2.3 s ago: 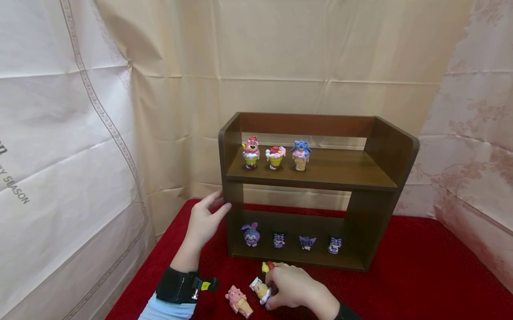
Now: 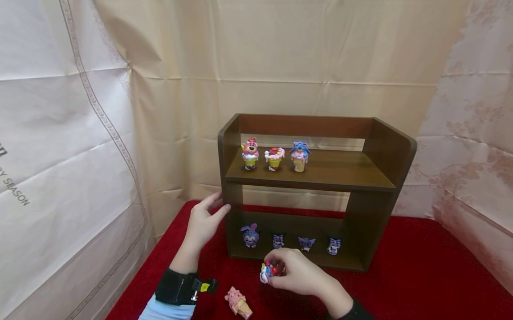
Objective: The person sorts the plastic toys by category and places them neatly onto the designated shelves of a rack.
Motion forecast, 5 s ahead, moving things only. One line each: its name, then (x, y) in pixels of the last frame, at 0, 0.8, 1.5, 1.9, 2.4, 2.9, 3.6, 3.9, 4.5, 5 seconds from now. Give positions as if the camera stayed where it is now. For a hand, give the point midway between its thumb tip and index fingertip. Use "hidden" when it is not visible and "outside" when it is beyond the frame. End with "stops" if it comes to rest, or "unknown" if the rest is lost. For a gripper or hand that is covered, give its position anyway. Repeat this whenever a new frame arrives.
blue and white ice cream cone toy with cherry: (269, 272) (277, 256) (286, 241) (296, 234) (310, 225) (322, 208) (338, 177) (340, 164) (334, 154) (330, 158)
right hand: (267, 272) (276, 254) (288, 242) (297, 235) (312, 223) (325, 208) (343, 177) (345, 163) (337, 149) (333, 152)

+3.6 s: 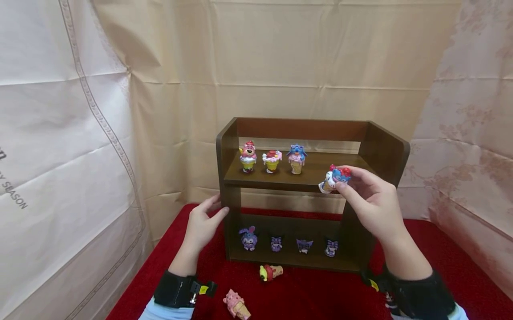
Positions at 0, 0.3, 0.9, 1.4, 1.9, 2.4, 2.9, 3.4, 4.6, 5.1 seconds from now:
blue and white ice cream cone toy with cherry: (334, 179) (336, 166) (330, 157) (326, 160) (324, 161) (322, 160) stops
right hand: (339, 178) (340, 165) (333, 151) (329, 154) (327, 155) (326, 153) (325, 153) (324, 153) (326, 153) (339, 144)

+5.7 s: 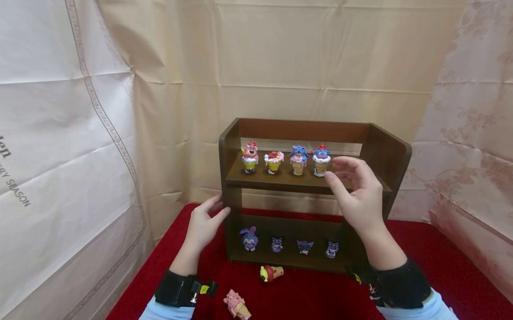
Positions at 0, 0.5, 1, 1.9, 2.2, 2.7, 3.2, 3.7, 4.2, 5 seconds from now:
right hand: (332, 168) (305, 199) (284, 222) (250, 267) (246, 276) (241, 286) (237, 293) (235, 297) (235, 299) (235, 302)

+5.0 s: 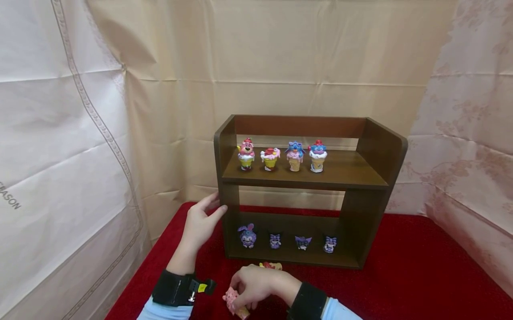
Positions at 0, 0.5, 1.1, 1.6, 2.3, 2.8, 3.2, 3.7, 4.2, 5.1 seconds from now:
pink pig ice cream cone toy: (236, 303) (239, 292) (252, 259) (272, 232) (294, 213) (307, 203) (315, 196) (326, 186) (338, 171) (343, 160)
right hand: (233, 300) (238, 289) (250, 255) (271, 229) (293, 210) (307, 200) (314, 193) (326, 182) (338, 168) (342, 156)

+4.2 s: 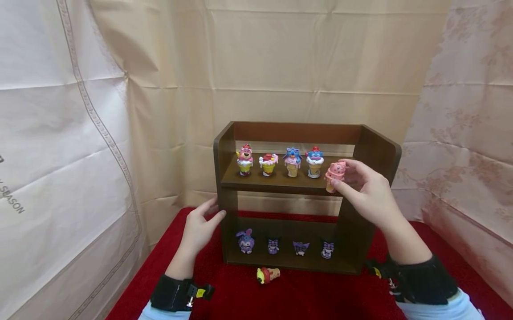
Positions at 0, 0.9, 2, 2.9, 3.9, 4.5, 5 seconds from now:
pink pig ice cream cone toy: (334, 176) (339, 165) stops
right hand: (334, 172) (339, 161) (336, 160) (348, 157) (309, 205) (289, 227) (277, 242)

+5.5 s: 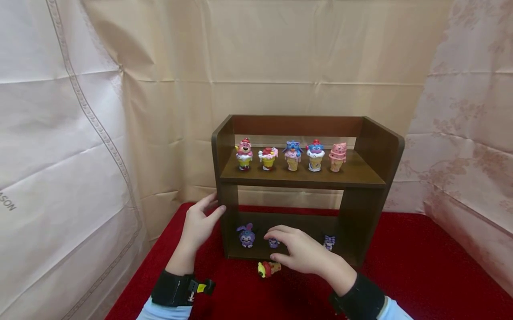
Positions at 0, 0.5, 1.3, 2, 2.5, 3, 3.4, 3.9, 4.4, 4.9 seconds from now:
red ice cream cone toy with yellow crown: (269, 268) (269, 268) (265, 268) (263, 269) (261, 267) (262, 266) (263, 265) (270, 254) (285, 241) (303, 227)
right hand: (268, 248) (262, 256) (263, 269) (262, 270) (262, 269) (263, 269) (264, 267) (268, 256) (283, 242) (302, 226)

